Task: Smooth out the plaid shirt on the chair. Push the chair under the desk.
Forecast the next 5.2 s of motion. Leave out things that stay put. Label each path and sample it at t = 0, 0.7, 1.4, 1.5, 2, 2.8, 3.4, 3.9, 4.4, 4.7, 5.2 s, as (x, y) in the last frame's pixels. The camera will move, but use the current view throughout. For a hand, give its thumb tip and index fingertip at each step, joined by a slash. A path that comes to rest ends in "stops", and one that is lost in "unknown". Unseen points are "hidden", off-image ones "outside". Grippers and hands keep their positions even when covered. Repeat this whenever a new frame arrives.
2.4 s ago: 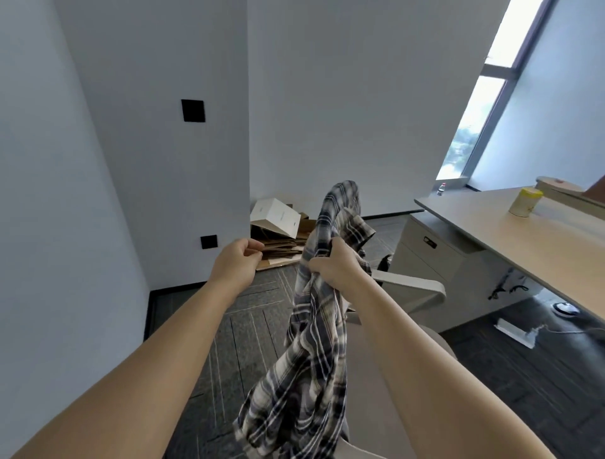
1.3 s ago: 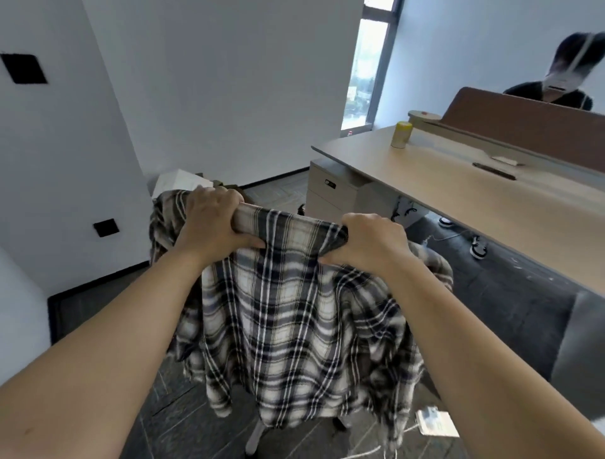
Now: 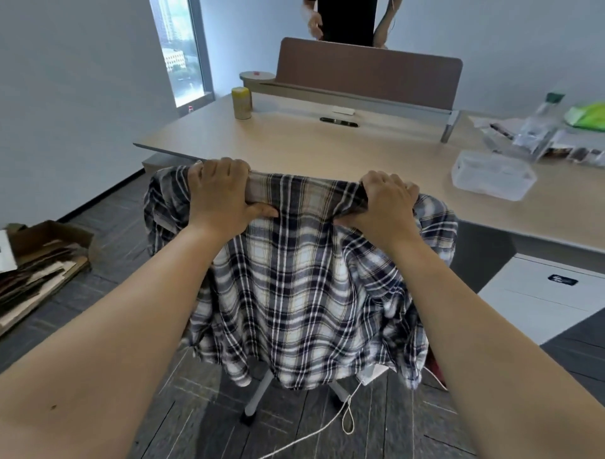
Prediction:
office chair draped with plaid shirt: (298, 279) (309, 194) (303, 175) (304, 175) hidden hidden hidden hidden hidden hidden hidden
left hand: (277, 208)/(239, 175) (293, 146)/(274, 121) (303, 133)/(289, 110) (306, 135)/(298, 106) (461, 165)/(461, 169) unknown
right hand: (330, 213)/(357, 195) (330, 149)/(351, 142) (337, 139)/(361, 128) (340, 142)/(359, 126) (525, 177)/(517, 182) unknown

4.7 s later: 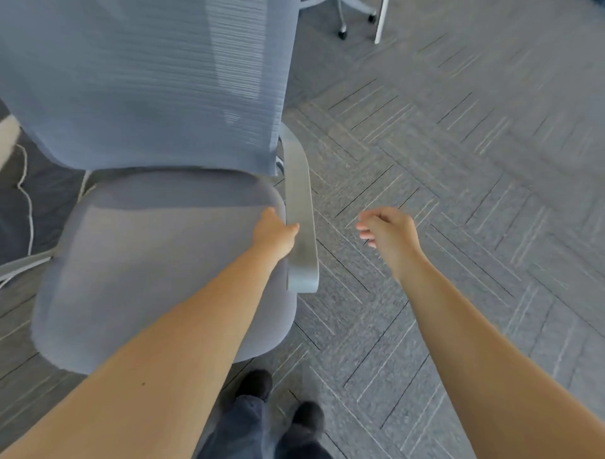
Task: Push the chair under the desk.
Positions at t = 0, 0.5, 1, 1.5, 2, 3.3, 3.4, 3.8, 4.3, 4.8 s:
gray mesh office chair: (170, 180) (177, 185) (229, 186) (261, 192) (251, 190) (179, 211) (169, 206) (144, 177) (103, 106) (67, 55)
left hand: (298, 223)/(276, 213) (298, 232)/(282, 220) (271, 301)/(246, 289) (394, 84)/(434, 128) (419, 18)/(337, 24) outside outside outside outside outside
right hand: (364, 217)/(359, 218) (353, 206)/(352, 209) (386, 197)/(375, 186) (500, 37)/(473, 17) outside (196, 76)/outside (157, 60)/outside outside outside outside

